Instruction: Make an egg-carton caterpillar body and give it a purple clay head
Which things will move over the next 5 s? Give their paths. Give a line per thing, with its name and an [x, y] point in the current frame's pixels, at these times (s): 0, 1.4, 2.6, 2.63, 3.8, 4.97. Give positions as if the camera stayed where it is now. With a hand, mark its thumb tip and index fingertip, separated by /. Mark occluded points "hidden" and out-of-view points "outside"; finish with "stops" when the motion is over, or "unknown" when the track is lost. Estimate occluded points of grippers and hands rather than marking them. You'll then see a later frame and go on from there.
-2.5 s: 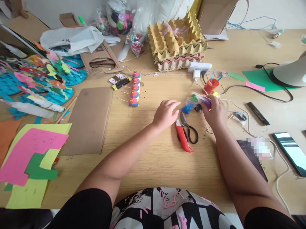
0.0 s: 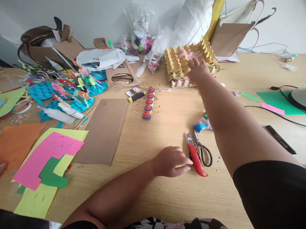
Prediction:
yellow egg-carton strip: [185, 62] [173, 115] [177, 124] [177, 123] [177, 126] [179, 130]
left hand: [190, 168]/[190, 164] [173, 142]/[177, 129] [179, 151]/[179, 140] [179, 151]/[179, 139] [175, 136]/[179, 130] [173, 137]/[173, 134]
right hand: [188, 64]/[192, 76] [187, 153]/[177, 147] [178, 154]/[180, 143] [177, 154]/[181, 143] [179, 157]/[180, 156] [200, 142]/[196, 140]

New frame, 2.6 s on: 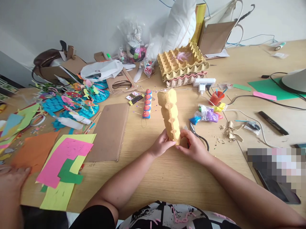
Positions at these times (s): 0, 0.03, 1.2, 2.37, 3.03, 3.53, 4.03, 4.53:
yellow egg-carton strip: [198, 53] [198, 53] [198, 53] [198, 53] [193, 52] [190, 79] [186, 125] [185, 125]
left hand: [176, 141]/[176, 132] [177, 141]/[176, 131] [171, 128]/[175, 124] [169, 129]/[170, 128] [169, 127]/[170, 128] [170, 128]/[170, 127] [167, 127]/[169, 125] [164, 130]/[167, 125]
right hand: [176, 145]/[178, 135] [176, 145]/[178, 135] [177, 147]/[178, 146] [193, 130]/[189, 129] [192, 58]/[197, 63] unknown

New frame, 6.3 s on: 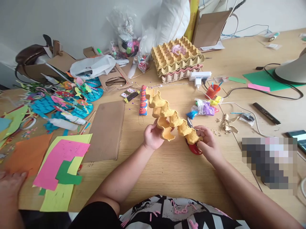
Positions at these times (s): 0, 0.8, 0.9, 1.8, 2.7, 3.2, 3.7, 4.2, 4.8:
yellow egg-carton strip: [160, 118] [161, 119] [161, 119] [163, 114] [162, 113] [163, 114] [164, 114] [168, 115] [172, 114]
yellow egg-carton strip: [174, 118] [180, 118] [181, 118] [203, 105] [189, 108] [237, 46] [214, 57] [205, 70] [205, 70]
left hand: [156, 123]/[161, 117] [156, 122]/[162, 120] [157, 122]/[162, 120] [160, 124]/[163, 120] [162, 126]/[164, 121] [163, 126]/[165, 120] [163, 126]/[166, 118] [166, 127]/[169, 122] [174, 131]/[167, 122]
right hand: [196, 144]/[194, 128] [208, 128]/[200, 130] [204, 133]/[199, 132] [209, 129]/[204, 126] [200, 132]/[201, 126] [247, 72]/[237, 74] [225, 55]/[224, 66] [194, 72]/[195, 75] [172, 124]/[172, 121]

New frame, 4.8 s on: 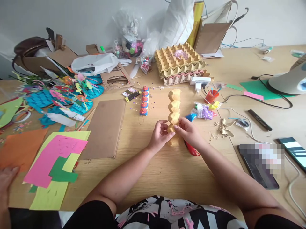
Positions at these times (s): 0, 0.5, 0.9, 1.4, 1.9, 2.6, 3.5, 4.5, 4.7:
yellow egg-carton strip: [174, 116] [174, 125] [171, 125] [168, 123] [168, 123] [168, 123] [170, 124] [169, 133] [169, 133]
red utility knife: [191, 148] [191, 148] [191, 148] [191, 148] [207, 133] [207, 139] [205, 137] stops
black-handled scissors: [196, 135] [196, 135] [196, 135] [196, 135] [196, 135] [196, 135] [195, 135] [189, 150] [188, 149]
left hand: [175, 132]/[168, 123] [170, 127]/[168, 120] [170, 126]/[167, 119] [166, 123]/[163, 118] [166, 124]/[163, 118] [166, 124]/[163, 118] [168, 124]/[166, 118] [164, 128]/[169, 127] [162, 127]/[168, 129]
right hand: [173, 125]/[173, 123] [175, 133]/[175, 132] [179, 129]/[177, 126] [191, 138]/[194, 139] [205, 138]/[204, 134] [206, 139]/[207, 134] [199, 146]/[195, 137] [182, 150]/[184, 144] [181, 150]/[183, 145]

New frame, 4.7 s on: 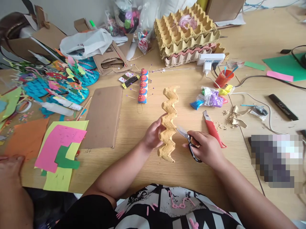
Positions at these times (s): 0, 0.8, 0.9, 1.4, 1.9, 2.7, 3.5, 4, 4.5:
yellow egg-carton strip: [169, 123] [169, 124] [169, 124] [169, 125] [169, 125] [176, 128] [174, 135] stops
black-handled scissors: [190, 141] [188, 144] [187, 144] [188, 146] [187, 145] [195, 140] [194, 135] stops
left hand: [161, 117]/[169, 118] [162, 119]/[172, 114] [162, 120]/[172, 114] [162, 120]/[173, 115] [162, 121]/[172, 115] [169, 128]/[173, 118] [167, 128]/[177, 123] stops
right hand: [182, 142]/[185, 136] [178, 147]/[180, 140] [178, 149]/[179, 140] [178, 151]/[178, 142] [178, 150]/[179, 142] [184, 141]/[186, 139] [188, 136]/[191, 132] stops

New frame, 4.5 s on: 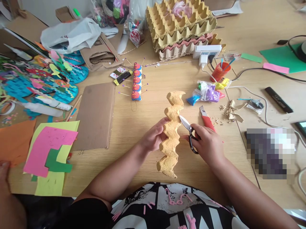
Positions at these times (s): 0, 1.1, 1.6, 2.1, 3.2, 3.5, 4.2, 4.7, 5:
yellow egg-carton strip: [171, 133] [174, 129] [185, 133] [176, 132] [154, 141] [153, 141] [150, 141] stops
black-handled scissors: [191, 132] [193, 134] [194, 132] [192, 134] [211, 134] [207, 135] [207, 135] [210, 135] [211, 135]
left hand: [164, 126]/[174, 120] [179, 138]/[169, 122] [166, 121]/[168, 116] [170, 127]/[171, 115] [159, 129]/[158, 137] [158, 129]/[159, 139] [157, 130]/[156, 138] [154, 128]/[155, 137] [154, 127]/[156, 137]
right hand: [185, 133]/[188, 129] [176, 142]/[183, 130] [188, 129]/[177, 130] [182, 133]/[175, 125] [204, 138]/[203, 126] [202, 137]/[201, 127] [207, 136]/[207, 130] [215, 134]/[212, 128] [214, 135]/[212, 128]

